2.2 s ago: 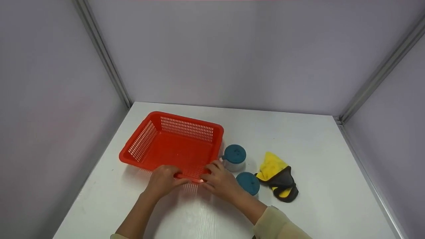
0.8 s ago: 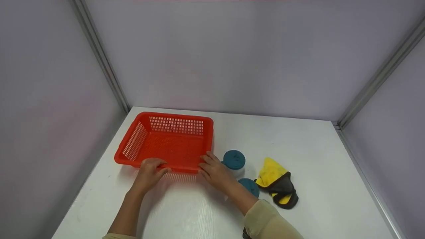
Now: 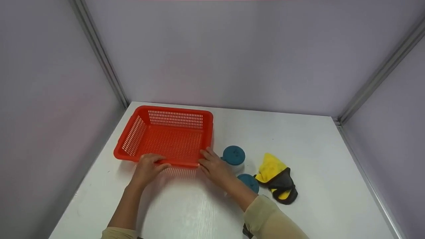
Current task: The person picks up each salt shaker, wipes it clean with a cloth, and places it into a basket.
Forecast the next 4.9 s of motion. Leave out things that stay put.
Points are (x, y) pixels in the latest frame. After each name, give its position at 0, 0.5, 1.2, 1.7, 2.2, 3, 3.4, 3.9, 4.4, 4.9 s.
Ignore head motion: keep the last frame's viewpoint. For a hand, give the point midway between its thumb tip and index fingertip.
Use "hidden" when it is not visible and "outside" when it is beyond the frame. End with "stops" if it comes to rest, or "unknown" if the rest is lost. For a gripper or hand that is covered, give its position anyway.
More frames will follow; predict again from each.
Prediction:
left hand: (168, 163) (168, 161) (177, 157) (198, 161) (212, 164) (235, 181) (232, 188) (233, 189) (232, 188) (231, 184)
right hand: (197, 163) (196, 161) (219, 156) (261, 158) (269, 173) stops

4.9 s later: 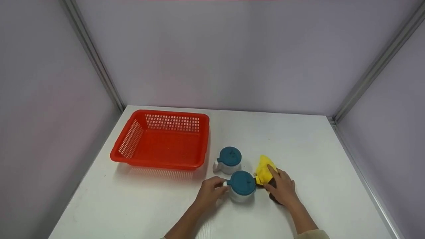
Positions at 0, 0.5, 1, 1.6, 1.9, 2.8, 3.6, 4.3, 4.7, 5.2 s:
clear salt shaker with teal lid: (242, 187) (241, 178) (242, 170) (240, 169) (242, 168) (244, 168) (243, 170) stops
yellow and dark grey cloth: (266, 174) (264, 175) (262, 174) (269, 166) (272, 163) (264, 161) (262, 165) (264, 170) (263, 167) (267, 168)
left hand: (228, 185) (227, 176) (229, 168) (229, 169) (229, 169) (230, 169) stops
right hand: (266, 174) (265, 176) (266, 176) (275, 164) (279, 162) (266, 162) stops

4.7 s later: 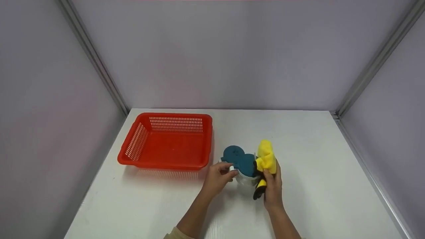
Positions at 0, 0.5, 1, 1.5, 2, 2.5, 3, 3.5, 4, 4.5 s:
clear salt shaker with teal lid: (247, 169) (247, 169) (251, 171) (249, 170) (252, 167) (250, 163) (249, 162) (251, 158) (249, 162) (253, 164)

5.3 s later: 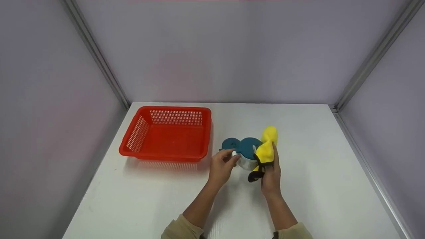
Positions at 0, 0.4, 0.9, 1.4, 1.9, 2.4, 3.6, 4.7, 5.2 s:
clear salt shaker with teal lid: (248, 153) (248, 152) (246, 150) (246, 149) (248, 149) (249, 149) (251, 146) (252, 144) (249, 142)
right hand: (270, 149) (270, 154) (263, 152) stops

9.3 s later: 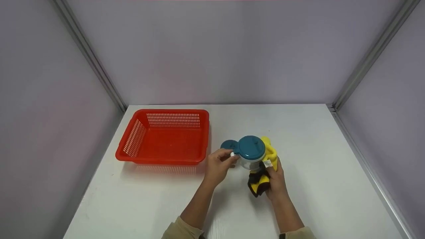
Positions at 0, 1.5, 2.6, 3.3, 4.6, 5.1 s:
clear salt shaker with teal lid: (251, 152) (252, 156) (251, 157) (250, 157) (255, 162) (254, 163)
yellow and dark grey cloth: (266, 167) (268, 167) (268, 167) (269, 164) (274, 159) (273, 161)
right hand: (265, 158) (269, 152) (266, 153) (271, 153) (277, 146) (271, 152)

